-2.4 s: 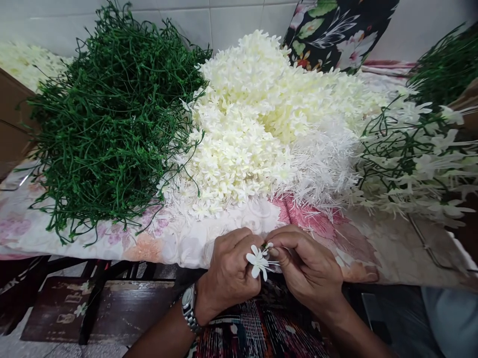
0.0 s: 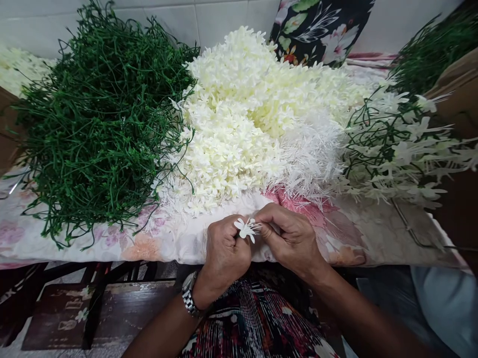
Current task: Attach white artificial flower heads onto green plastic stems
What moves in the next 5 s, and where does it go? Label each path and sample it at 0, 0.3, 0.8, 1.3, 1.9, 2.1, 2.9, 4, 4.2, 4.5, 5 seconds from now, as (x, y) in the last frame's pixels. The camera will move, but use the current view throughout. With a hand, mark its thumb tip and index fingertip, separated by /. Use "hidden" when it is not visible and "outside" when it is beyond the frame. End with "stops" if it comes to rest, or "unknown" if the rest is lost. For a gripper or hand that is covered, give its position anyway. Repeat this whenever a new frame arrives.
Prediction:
green sprig with white flowers: (247, 228) (244, 226) (244, 224) (434, 149) hidden hidden hidden hidden hidden hidden hidden
white artificial flower head: hidden hidden hidden hidden hidden hidden (284, 213) (250, 235) (249, 235) (249, 237) (247, 238)
left hand: (241, 233)/(250, 243) (245, 229)/(249, 243) (247, 226)/(249, 243) (257, 242)/(260, 207) (238, 230)/(252, 228) (230, 218)/(241, 218) (236, 225)/(243, 233) (254, 233)/(245, 231) (252, 232)/(242, 232) (253, 233)/(243, 233) (253, 233)/(246, 234)
right hand: (257, 220)/(255, 232) (255, 220)/(255, 228) (257, 219)/(256, 223) (451, 158)/(452, 144) (309, 212)/(300, 216) (301, 214)/(295, 222) (285, 211)/(284, 217) (257, 233)/(254, 236) (258, 234)/(252, 238) (257, 235)/(254, 240) (256, 237)/(250, 241)

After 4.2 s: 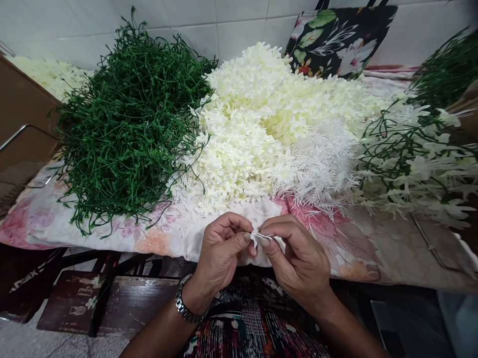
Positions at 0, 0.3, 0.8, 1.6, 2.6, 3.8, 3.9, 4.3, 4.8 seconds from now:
white artificial flower head: (257, 236) (257, 239) (255, 239) (257, 219) (261, 225) (253, 244) (262, 239) stops
green plastic stem: hidden hidden hidden hidden (209, 194) (245, 243) (251, 236) (249, 236) (252, 238)
left hand: (260, 233)/(251, 233) (261, 234)/(251, 234) (261, 234)/(254, 235) (218, 205)/(229, 197) (190, 194)/(196, 194) (239, 235)/(257, 238) (240, 234)/(255, 237) (244, 233)/(256, 237) (247, 237)/(260, 241)
right hand: (265, 237)/(260, 239) (265, 237)/(261, 241) (264, 239)/(257, 241) (261, 220)/(255, 220) (266, 223)/(260, 224) (259, 238)/(251, 245) (267, 235)/(262, 239) (266, 241)/(260, 244) (269, 239)/(258, 242)

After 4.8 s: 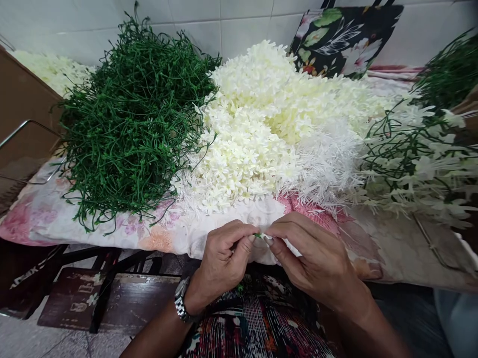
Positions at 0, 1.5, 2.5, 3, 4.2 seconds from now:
white artificial flower head: (268, 239) (262, 228) (259, 224) (255, 223) (232, 227)
green plastic stem: (258, 236) (253, 230) (255, 230) (251, 229) (241, 236)
left hand: (252, 234)/(266, 238) (251, 228)/(260, 239) (251, 228)/(258, 243) (249, 227)/(259, 238) (258, 237)/(261, 239)
right hand: (274, 236)/(264, 240) (263, 234)/(262, 222) (265, 227)/(260, 234) (262, 225)/(256, 234) (270, 245)/(260, 251)

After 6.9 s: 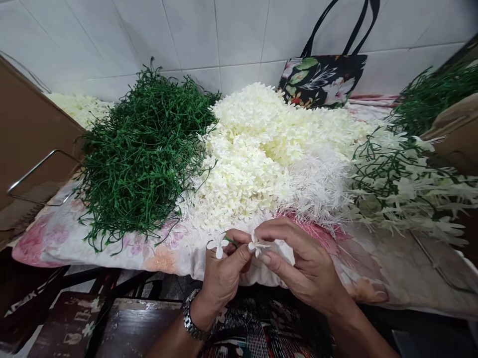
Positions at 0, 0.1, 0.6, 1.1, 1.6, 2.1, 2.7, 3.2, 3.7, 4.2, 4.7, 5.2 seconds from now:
white artificial flower head: (217, 243) (217, 244) (223, 249) (223, 255) (225, 244) (222, 250) (225, 249) (231, 250) (229, 250) (230, 250) (226, 243) (230, 246)
green plastic stem: (231, 243) (231, 243) (235, 247) (249, 257) (252, 251) (252, 249) (253, 244) (254, 243) (251, 241) (251, 241) (243, 249) (255, 250)
white artificial flower head: (257, 246) (256, 244) (257, 248) (268, 246) (261, 257) (261, 248) (257, 241) (256, 239) (253, 238) (250, 237) (258, 244) (261, 249)
left hand: (259, 241)/(252, 250) (257, 241)/(252, 248) (257, 245)/(258, 251) (247, 245)/(257, 252) (248, 236)/(256, 247) (251, 245)/(257, 252) (250, 240)/(255, 249) (252, 241)/(256, 247) (251, 240)/(255, 252) (249, 241)/(250, 253) (253, 243)/(252, 255) (254, 247)/(256, 258)
right hand: (260, 252)/(255, 238) (256, 258)/(254, 230) (260, 252)/(257, 249) (274, 241)/(273, 250) (267, 253)/(267, 260) (266, 246)/(266, 253) (263, 243)/(260, 248) (262, 239)/(258, 244) (259, 240)/(256, 246) (255, 240)/(252, 246) (262, 263)/(258, 230) (264, 248)/(259, 252)

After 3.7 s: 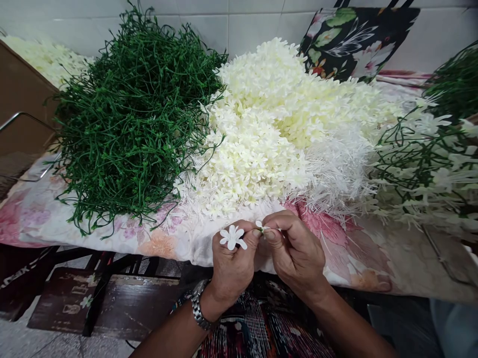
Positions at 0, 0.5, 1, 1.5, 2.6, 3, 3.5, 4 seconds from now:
white artificial flower head: (233, 238) (233, 238) (231, 231) (235, 234) (237, 239) (236, 238) (227, 230) (232, 237)
green plastic stem: (258, 230) (257, 230) (250, 238) (264, 240) (263, 240) (262, 240) (258, 238) (261, 244)
white artificial flower head: (261, 227) (258, 226) (267, 234) (271, 239) (268, 238) (267, 241) (265, 233) (271, 242)
left hand: (258, 228)/(261, 241) (256, 229)/(255, 241) (263, 232)/(259, 245) (263, 236)/(263, 247) (265, 232)/(263, 249) (268, 230)/(262, 248) (263, 231)/(254, 243) (265, 238)/(265, 248)
right hand: (268, 229)/(266, 236) (265, 229)/(262, 236) (274, 255)/(276, 221) (275, 239)/(269, 243) (269, 235)/(267, 243) (269, 237)/(266, 242) (268, 241)/(266, 228) (283, 247)/(276, 247)

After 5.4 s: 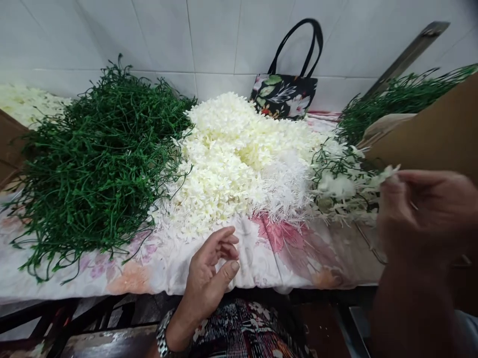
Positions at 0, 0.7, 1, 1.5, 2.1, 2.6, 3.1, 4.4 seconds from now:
pile of white flower sprigs: (342, 182) (342, 182) (347, 168) (342, 166) (345, 173) stops
white artificial flower head: hidden hidden hidden hidden hidden hidden (235, 227) (233, 241)
left hand: (237, 258)/(234, 231) (235, 254)/(243, 250) (239, 255)/(247, 254) (241, 254)/(247, 254) (238, 254)/(249, 257) (225, 239)/(236, 242) (229, 233)/(236, 226) (175, 193)/(180, 193)
right hand: (396, 182)/(387, 170) (319, 198)/(313, 189) (341, 180)/(333, 170) (327, 146)/(313, 140) (339, 159)/(335, 161) (260, 198)/(259, 204) (245, 230)/(241, 235) (242, 241)/(239, 250)

